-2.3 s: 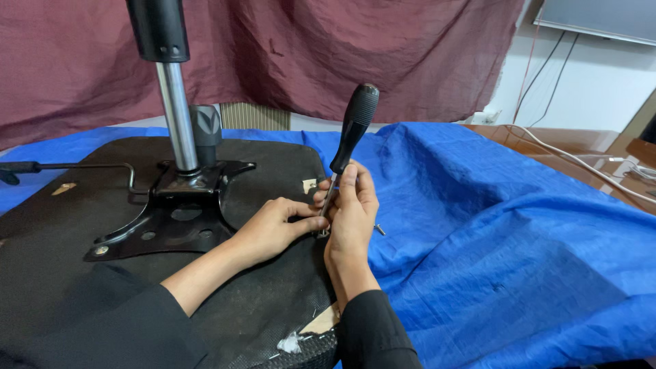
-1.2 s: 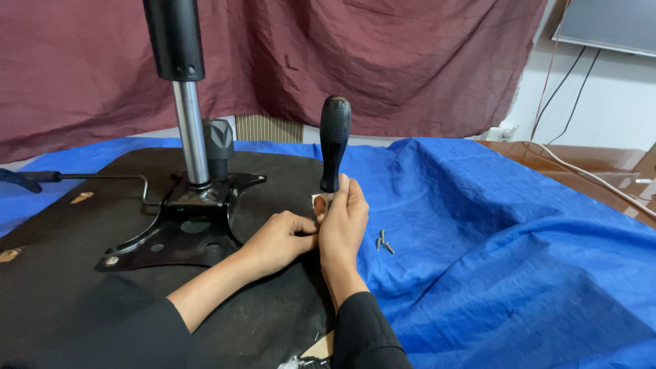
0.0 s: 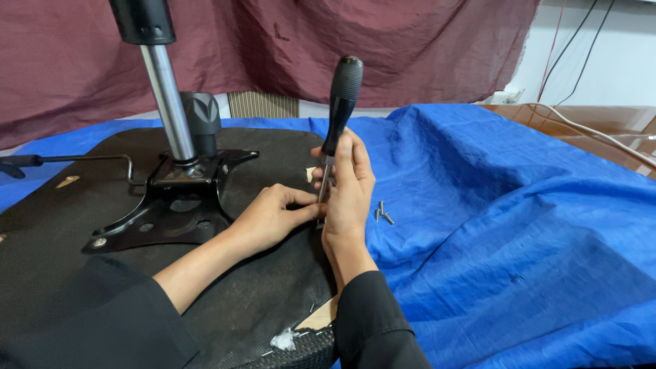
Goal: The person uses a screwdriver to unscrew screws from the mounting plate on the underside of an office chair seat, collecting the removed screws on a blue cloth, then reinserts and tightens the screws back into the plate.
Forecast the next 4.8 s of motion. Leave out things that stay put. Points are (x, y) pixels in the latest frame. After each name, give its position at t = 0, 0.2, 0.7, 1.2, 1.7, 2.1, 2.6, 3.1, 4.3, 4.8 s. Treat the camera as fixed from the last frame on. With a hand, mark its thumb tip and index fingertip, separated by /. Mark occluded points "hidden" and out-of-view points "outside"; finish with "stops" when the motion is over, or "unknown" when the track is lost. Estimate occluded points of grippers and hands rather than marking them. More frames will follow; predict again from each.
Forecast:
black-handled screwdriver: (332, 139) (333, 133) (313, 131) (321, 130) (329, 132) (333, 130) (332, 134) (330, 130) (350, 115) (369, 138)
right hand: (345, 141)/(332, 130) (327, 140)/(328, 126) (319, 141)/(308, 134) (332, 135)/(316, 133) (341, 140)/(319, 134) (334, 141)/(321, 132) (335, 140)/(323, 130) (333, 137)/(321, 125) (341, 110)/(345, 91) (344, 132)/(361, 125)

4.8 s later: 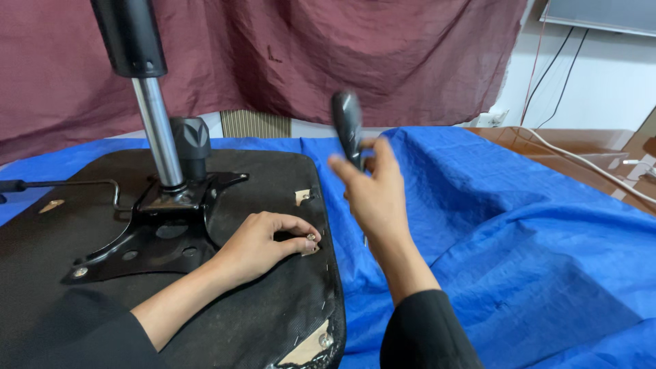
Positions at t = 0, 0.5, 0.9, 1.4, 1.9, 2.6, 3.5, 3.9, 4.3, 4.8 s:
black-handled screwdriver: (357, 166) (334, 144) (335, 144) (319, 146) (326, 153) (321, 146) (323, 145) (316, 146) (333, 141) (322, 146)
right hand: (332, 160)/(348, 153) (330, 130)/(329, 119) (329, 132)/(327, 120) (303, 136)/(314, 124) (317, 146)/(316, 134) (305, 138)/(318, 125) (321, 148)/(323, 123) (320, 148)/(320, 123) (324, 138)/(325, 123) (308, 142)/(319, 127)

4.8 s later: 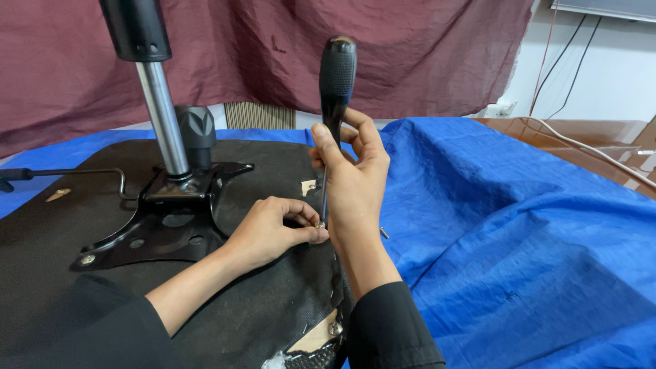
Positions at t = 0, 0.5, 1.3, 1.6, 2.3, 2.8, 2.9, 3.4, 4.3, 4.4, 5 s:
black-handled screwdriver: (331, 131) (357, 165) (416, 230) (409, 231) (367, 270) (375, 332) (375, 337) (383, 269) (404, 222) (404, 226) (384, 219)
silver screw: (321, 225) (318, 204) (386, 221) (383, 224) (392, 236) (392, 236) (392, 236) hidden hidden hidden hidden
black office chair seat with plate and column: (170, 238) (170, 238) (170, 238) (170, 238) (167, 246) (167, 251) (170, 254) (167, 248) stops
left hand: (325, 235)/(317, 231) (313, 210)/(319, 207) (316, 215)/(313, 199) (316, 213)/(313, 199) (292, 245)/(296, 222) outside/(342, 300) (333, 368)/(342, 309) (325, 318)/(336, 301) (345, 317)/(352, 307) (345, 320)/(352, 309) (342, 313)/(348, 312)
right hand: (316, 126)/(328, 111) (323, 150)/(345, 151) (396, 217)/(399, 221) (394, 216)/(397, 219) (330, 241)/(354, 245) (345, 276)/(342, 292) (343, 282)/(346, 302) (361, 253)/(367, 241) (399, 227)/(399, 189) (395, 231)/(399, 189) (391, 220)/(362, 202)

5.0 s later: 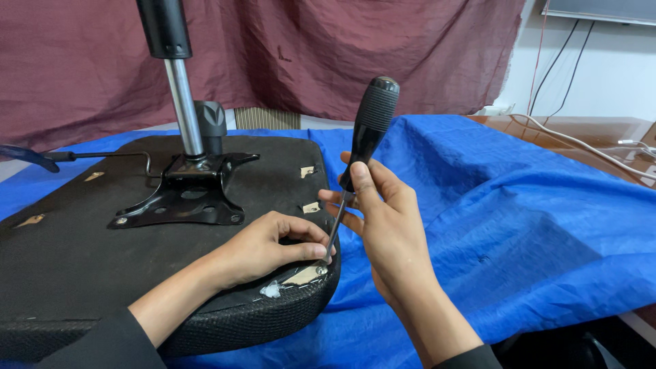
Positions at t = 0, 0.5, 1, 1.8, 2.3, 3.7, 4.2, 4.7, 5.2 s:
black-handled screwdriver: (354, 168) (351, 172) (345, 171) (351, 176) (336, 175) (329, 169) (319, 172) (325, 170) (314, 173)
right hand: (357, 165)/(339, 158) (336, 170)/(342, 163) (332, 173)/(335, 165) (330, 176)/(347, 179) (317, 181)/(329, 173) (318, 177)/(317, 163) (302, 187)/(324, 186) (306, 182)/(323, 183) (304, 190)/(305, 181)

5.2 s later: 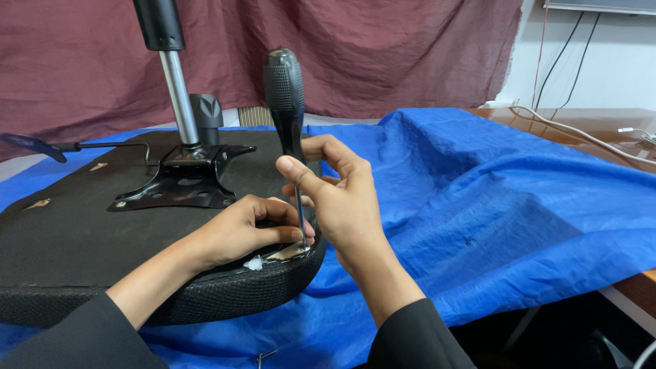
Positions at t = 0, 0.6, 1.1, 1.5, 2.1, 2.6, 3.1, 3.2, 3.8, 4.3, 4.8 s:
black-handled screwdriver: (292, 148) (302, 144) (304, 143) (295, 146) (293, 143) (299, 139) (300, 140) (298, 140) (309, 141) (302, 138) (301, 136)
left hand: (300, 236)/(306, 238) (303, 236)/(307, 236) (302, 213)/(311, 212) (300, 202)/(306, 200) (295, 193)/(314, 174) (295, 184)/(310, 164) (301, 199)/(312, 190) (304, 199)/(302, 194) (305, 200)/(313, 189) (306, 207)/(312, 198) (298, 197)/(314, 191)
right hand: (282, 163)/(285, 156) (285, 153)/(293, 132) (298, 149)/(303, 128) (288, 153)/(283, 148) (288, 153)/(287, 134) (303, 145)/(297, 129) (303, 143)/(291, 125) (295, 144)/(287, 137) (287, 146)/(287, 134) (289, 147)/(290, 133) (299, 144)/(300, 128)

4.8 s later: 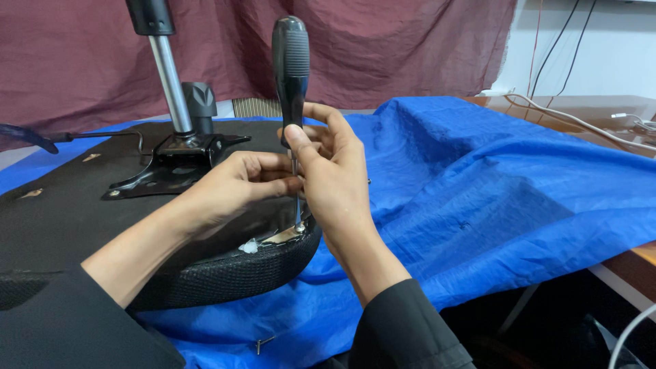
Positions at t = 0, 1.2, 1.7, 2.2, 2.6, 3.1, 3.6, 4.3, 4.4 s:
left hand: (292, 184)/(308, 178) (301, 190)/(298, 189) (286, 175)/(302, 158) (290, 177)/(303, 163) (289, 174)/(303, 163) (299, 178)/(307, 176) (299, 235)/(312, 222) (305, 234)/(311, 227) (305, 234)/(308, 229)
right hand: (291, 129)/(292, 112) (280, 126)/(285, 115) (278, 130)/(281, 115) (283, 135)/(286, 118) (285, 127)/(296, 109) (278, 126)/(292, 105) (294, 124)/(302, 114) (296, 109)/(293, 103) (287, 122)/(292, 116)

